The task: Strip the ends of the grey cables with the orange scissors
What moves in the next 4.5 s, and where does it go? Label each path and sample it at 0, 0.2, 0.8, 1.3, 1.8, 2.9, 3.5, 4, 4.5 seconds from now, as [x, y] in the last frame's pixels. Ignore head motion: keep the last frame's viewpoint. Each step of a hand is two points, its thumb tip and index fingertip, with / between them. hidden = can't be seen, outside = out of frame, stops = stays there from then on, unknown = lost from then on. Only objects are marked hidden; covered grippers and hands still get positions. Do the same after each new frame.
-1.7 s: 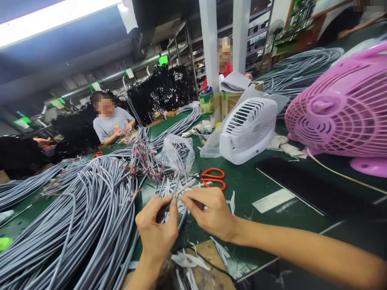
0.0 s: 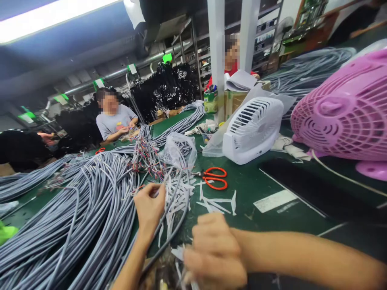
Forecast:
grey cable with stripped end: [175, 229] [178, 227] [169, 200] [169, 203] [180, 225] [180, 224] stops
left hand: [168, 187]/[169, 193] [170, 188]/[172, 192] [177, 194]/[177, 198] [175, 192]/[176, 195] [172, 190]/[177, 197] [172, 192]/[176, 194] stops
right hand: [189, 223]/[185, 231] [187, 192]/[186, 201] [186, 188]/[186, 196] [185, 200]/[184, 211] [184, 186]/[184, 197] [184, 185]/[185, 192] [183, 190]/[185, 201] [183, 195]/[183, 202] [183, 187]/[187, 198]

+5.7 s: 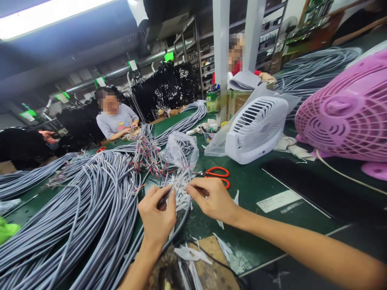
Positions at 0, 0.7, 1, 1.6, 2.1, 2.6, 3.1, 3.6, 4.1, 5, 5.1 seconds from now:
grey cable with stripped end: [183, 222] [187, 213] [183, 219] [177, 230] [173, 232] [174, 233] [170, 234] [176, 228] stops
thin metal pick: [201, 191] hidden hidden [201, 178] [184, 190] [186, 194] [188, 208] [192, 196] [191, 191] [194, 197] [193, 197]
left hand: [173, 189]/[176, 188] [179, 194]/[183, 190] [177, 191]/[180, 189] [156, 183]/[159, 190] [157, 187]/[156, 202] [165, 189]/[162, 203] [159, 186]/[161, 200] [157, 188]/[159, 195] [165, 194]/[168, 193] [168, 198]/[174, 194] [169, 198]/[175, 196]
right hand: [185, 185]/[190, 199] [189, 177]/[192, 191] [193, 178]/[196, 193] [187, 172]/[186, 184] [169, 182]/[167, 189] [169, 188]/[171, 201] [173, 204]/[168, 210] [175, 186]/[174, 191] [176, 184]/[174, 186] [175, 193]/[177, 201] [173, 193]/[177, 203]

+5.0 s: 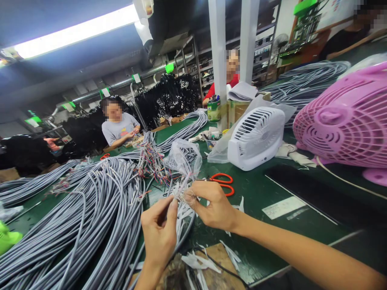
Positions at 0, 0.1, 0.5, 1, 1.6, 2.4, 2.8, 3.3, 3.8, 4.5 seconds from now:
thin metal pick: [202, 201] [202, 201] [205, 195] [205, 190] [210, 210] [197, 202] [193, 201] [200, 203] [196, 199] [191, 194]
left hand: [177, 202]/[182, 198] [178, 202]/[183, 201] [176, 198]/[180, 197] [180, 192]/[181, 186] [169, 186]/[172, 193] [177, 186]/[177, 197] [173, 184]/[174, 196] [139, 181]/[148, 195] [184, 200]/[179, 199] [171, 192]/[168, 209]
right hand: [184, 197]/[185, 205] [183, 197]/[185, 207] [184, 191]/[190, 204] [186, 186]/[190, 200] [191, 214]/[194, 228] [184, 197]/[180, 203] [178, 200]/[176, 205] [189, 200]/[185, 206] [189, 179]/[189, 184] [182, 197]/[180, 197]

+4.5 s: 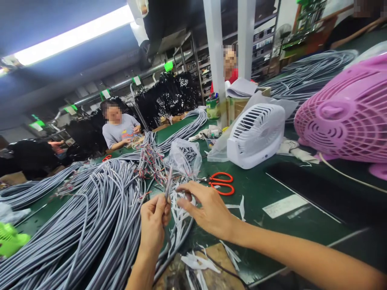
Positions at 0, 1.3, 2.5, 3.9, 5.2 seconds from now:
grey cable with stripped end: [184, 235] [187, 235] [190, 225] [189, 228] [181, 236]
thin metal pick: [187, 195] [202, 187] [199, 187] hidden [202, 200]
left hand: [167, 194]/[165, 211] [168, 190]/[172, 202] [185, 193]/[182, 195] [191, 200]/[183, 192] [176, 197]/[177, 205]
right hand: [178, 199]/[177, 198] [182, 192]/[190, 190] [184, 183]/[182, 182] [180, 189]/[189, 181] [185, 190]/[190, 205]

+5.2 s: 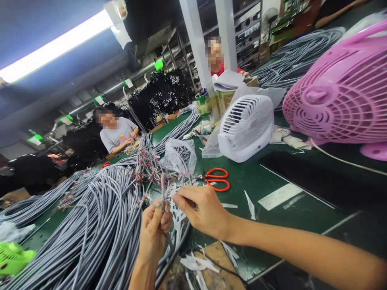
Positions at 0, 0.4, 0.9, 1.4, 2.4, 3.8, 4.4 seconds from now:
grey cable with stripped end: [171, 243] [170, 243] [178, 241] [179, 239] [181, 245] [179, 240] [180, 240]
thin metal pick: [191, 204] [189, 201] [186, 196] [183, 191] hidden [186, 201] [187, 201]
left hand: [164, 204]/[168, 211] [167, 204]/[170, 212] [163, 205]/[171, 210] [161, 210]/[169, 207] [146, 210]/[141, 196] [156, 196]/[160, 202] [137, 191]/[144, 200]
right hand: [173, 195]/[180, 210] [170, 196]/[181, 213] [176, 194]/[190, 211] [178, 190]/[193, 203] [192, 167]/[197, 175] [171, 203]/[175, 208] [171, 202]/[175, 207]

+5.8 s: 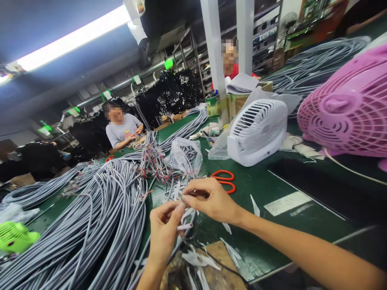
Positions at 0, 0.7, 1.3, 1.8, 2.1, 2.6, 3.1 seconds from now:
grey cable with stripped end: [189, 228] [187, 231] [186, 229] [182, 232] [185, 232] stops
thin metal pick: [198, 194] [200, 199] [202, 204] [192, 213] [189, 203] [197, 192] [209, 203]
left hand: [184, 204]/[188, 208] [175, 200]/[174, 203] [175, 198]/[176, 202] [167, 194]/[172, 193] [170, 200]/[173, 201] [181, 202]/[188, 203] [151, 187]/[151, 190]
right hand: [184, 197]/[183, 202] [190, 199]/[188, 205] [186, 202]/[180, 207] [181, 212]/[170, 218] [183, 199]/[175, 199] [182, 192]/[177, 193] [189, 202]/[188, 209]

